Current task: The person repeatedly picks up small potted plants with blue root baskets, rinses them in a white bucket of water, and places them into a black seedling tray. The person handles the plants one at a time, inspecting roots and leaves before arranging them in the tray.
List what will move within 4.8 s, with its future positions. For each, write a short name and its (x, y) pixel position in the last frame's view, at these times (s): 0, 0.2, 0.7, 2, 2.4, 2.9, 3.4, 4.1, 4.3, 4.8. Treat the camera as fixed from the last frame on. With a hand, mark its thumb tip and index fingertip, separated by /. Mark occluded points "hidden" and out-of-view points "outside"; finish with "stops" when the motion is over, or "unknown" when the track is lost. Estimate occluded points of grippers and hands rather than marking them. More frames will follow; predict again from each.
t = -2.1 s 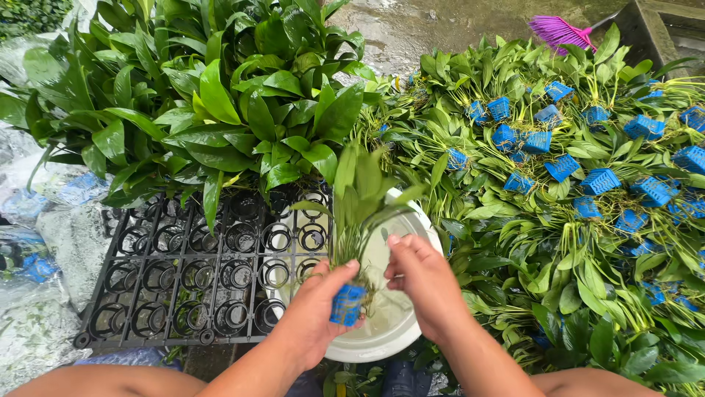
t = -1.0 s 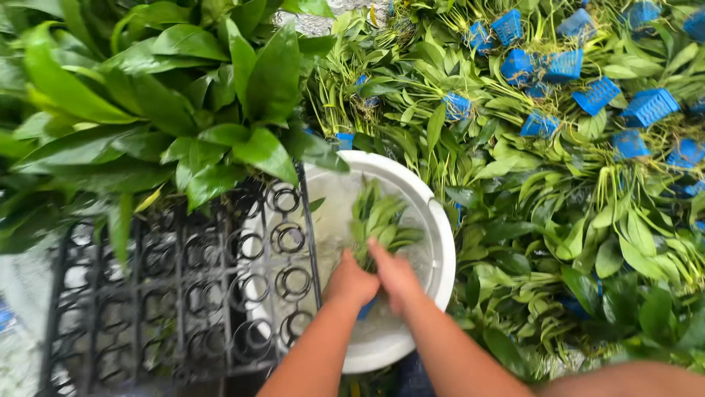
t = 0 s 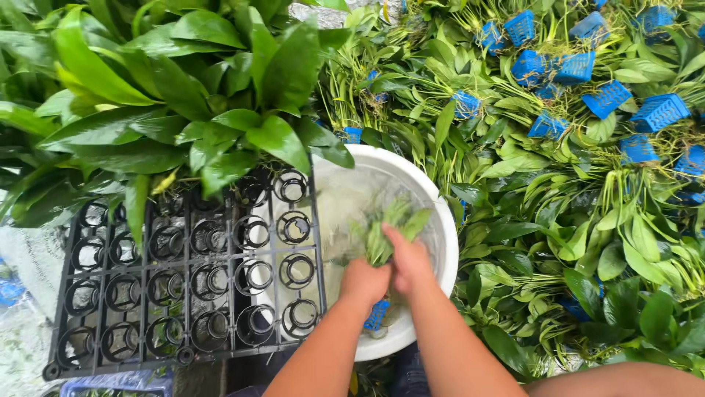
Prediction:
leafy plant in blue basket: (383, 248) (389, 243) (314, 210) (376, 260) (368, 226) (371, 227) (376, 207) (362, 200) (358, 189) (330, 194)
left hand: (389, 266)/(379, 272) (410, 251)/(396, 272) (321, 223)/(313, 217) (390, 297)/(360, 249) (366, 235)/(346, 226) (369, 262)/(365, 221) (352, 224)/(355, 216) (334, 198)/(333, 198) (360, 226)/(328, 191) (329, 235)/(333, 212)
right hand: (372, 216)/(383, 224) (403, 198)/(387, 202) (361, 223)/(374, 200) (446, 194)/(437, 196) (379, 245)/(362, 227) (379, 229)/(374, 232) (393, 213)/(392, 214) (403, 217)/(393, 237) (393, 227)/(395, 194) (349, 244)/(349, 207)

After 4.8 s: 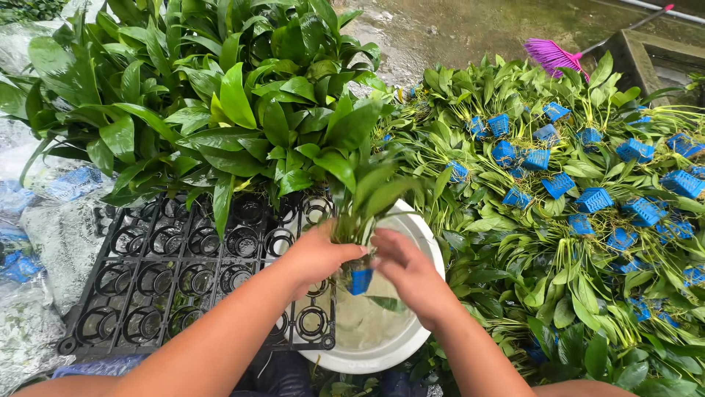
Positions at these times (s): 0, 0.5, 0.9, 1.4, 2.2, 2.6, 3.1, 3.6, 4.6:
leafy plant in blue basket: (360, 221) (374, 220) (335, 224) (169, 180) (115, 176) (93, 189) (79, 179) stops
left hand: (362, 249)/(362, 234) (379, 237)/(380, 231) (329, 250)/(329, 240) (178, 217)/(177, 214) (134, 195)/(136, 201) (119, 218)/(122, 228) (324, 254)/(320, 252) (361, 265)/(361, 251) (366, 322)/(372, 302)
right hand: (372, 261)/(372, 233) (379, 255)/(374, 236) (330, 271)/(336, 243) (166, 235)/(198, 208) (125, 218)/(128, 191) (185, 257)/(173, 227) (358, 241)/(361, 220) (357, 340)/(346, 323) (334, 266)/(320, 261)

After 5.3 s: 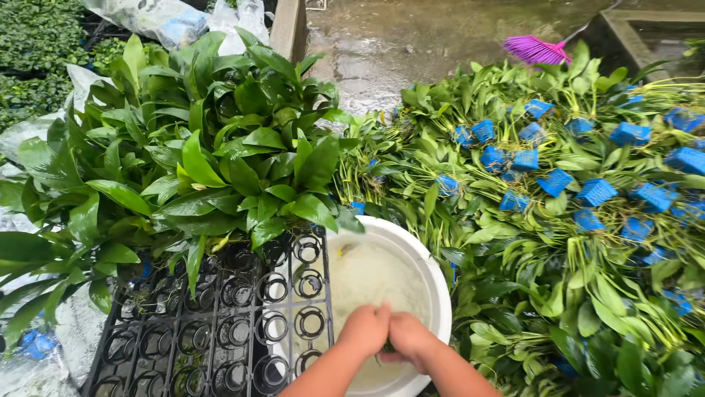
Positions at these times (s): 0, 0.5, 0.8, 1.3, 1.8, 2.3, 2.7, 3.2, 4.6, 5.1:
leafy plant in blue basket: hidden hidden hidden hidden hidden hidden (435, 222) (453, 200) (342, 267) (343, 268)
left hand: (385, 299)/(383, 323) (365, 310)/(378, 326) (369, 362)/(370, 373) outside (355, 349)/(360, 343) (429, 249)/(429, 213) (422, 224)/(423, 207) (446, 214)/(441, 202) (354, 312)/(320, 287) (353, 315)/(312, 266)
right hand: (376, 319)/(363, 321) (363, 324)/(358, 330) (365, 360)/(368, 376) outside (385, 373)/(377, 318) (468, 244)/(470, 214) (431, 244)/(438, 226) (465, 197)/(476, 207) (354, 314)/(356, 302) (361, 305)/(374, 311)

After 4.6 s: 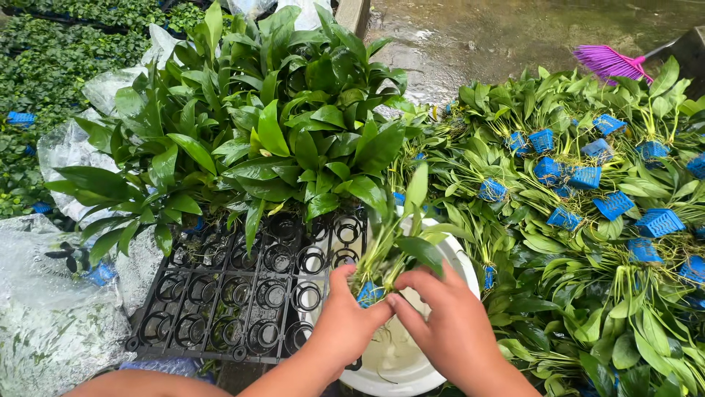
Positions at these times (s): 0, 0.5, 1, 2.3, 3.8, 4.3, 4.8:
left hand: (392, 296)/(358, 267) (390, 298)/(355, 245) (386, 302)/(365, 250) (385, 278)/(372, 260) (387, 275)/(368, 252) (392, 297)/(378, 260) (398, 280)/(375, 264)
right hand: (393, 298)/(396, 286) (399, 290)/(411, 299) (395, 294)/(411, 302) (401, 275)/(403, 275) (419, 257)/(423, 261) (420, 254)/(426, 258) (412, 259)/(405, 262)

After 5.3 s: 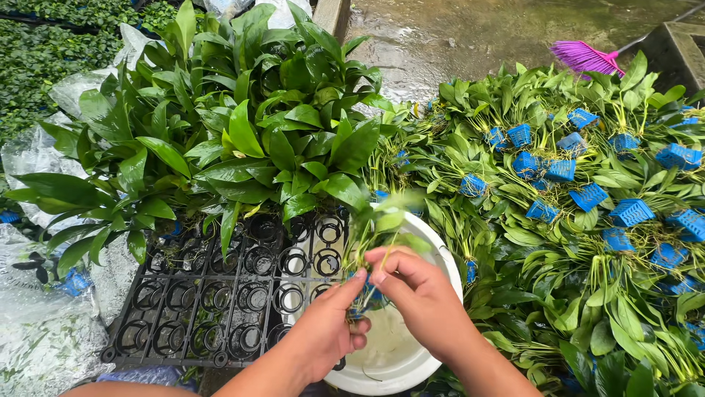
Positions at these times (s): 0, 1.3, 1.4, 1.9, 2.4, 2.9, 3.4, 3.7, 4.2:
leafy plant in blue basket: (372, 254) (369, 239) (368, 238) (375, 246) (386, 256) (374, 241) (369, 240) (363, 244) (359, 248)
left hand: (365, 267)/(367, 277) (350, 257)/(367, 268) (339, 253)/(370, 274) (353, 256)/(379, 291) (370, 273)/(376, 314) (348, 251)/(367, 291) (343, 255)/(379, 271) (357, 289)/(374, 268) (370, 279)/(368, 262)
right hand: (373, 273)/(376, 287) (391, 263)/(379, 285) (392, 257)/(396, 280) (397, 255)/(385, 248) (389, 262)/(384, 243) (408, 253)/(399, 255) (399, 255)/(396, 268) (389, 265)/(397, 271) (398, 265)/(384, 261)

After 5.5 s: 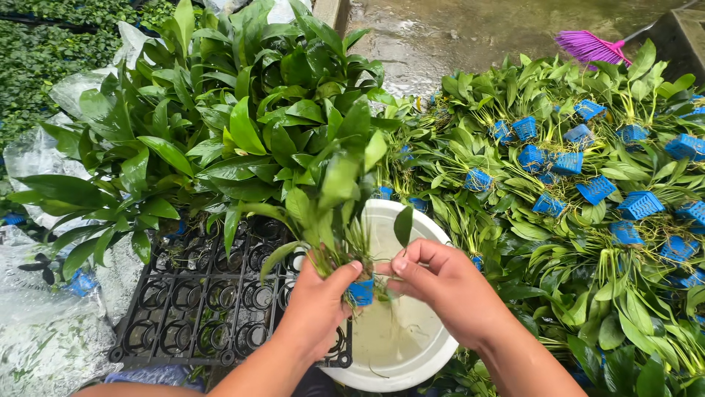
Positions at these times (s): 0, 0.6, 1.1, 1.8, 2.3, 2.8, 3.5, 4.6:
leafy plant in blue basket: (344, 232) (363, 239) (365, 239) (362, 242) (380, 242) (361, 237) (374, 240) (366, 246)
left hand: (357, 262)/(347, 248) (379, 280)/(367, 252) (377, 275)/(372, 256) (375, 274)/(371, 258) (383, 283)/(376, 256) (371, 269)/(366, 253) (381, 292)/(370, 254) (373, 288)/(371, 266)
right hand: (395, 259)/(400, 273) (388, 262)/(391, 268) (386, 263)/(383, 268) (399, 254)/(392, 248) (400, 255)/(407, 282) (400, 248)/(412, 256) (386, 267)/(420, 259) (404, 261)/(402, 255)

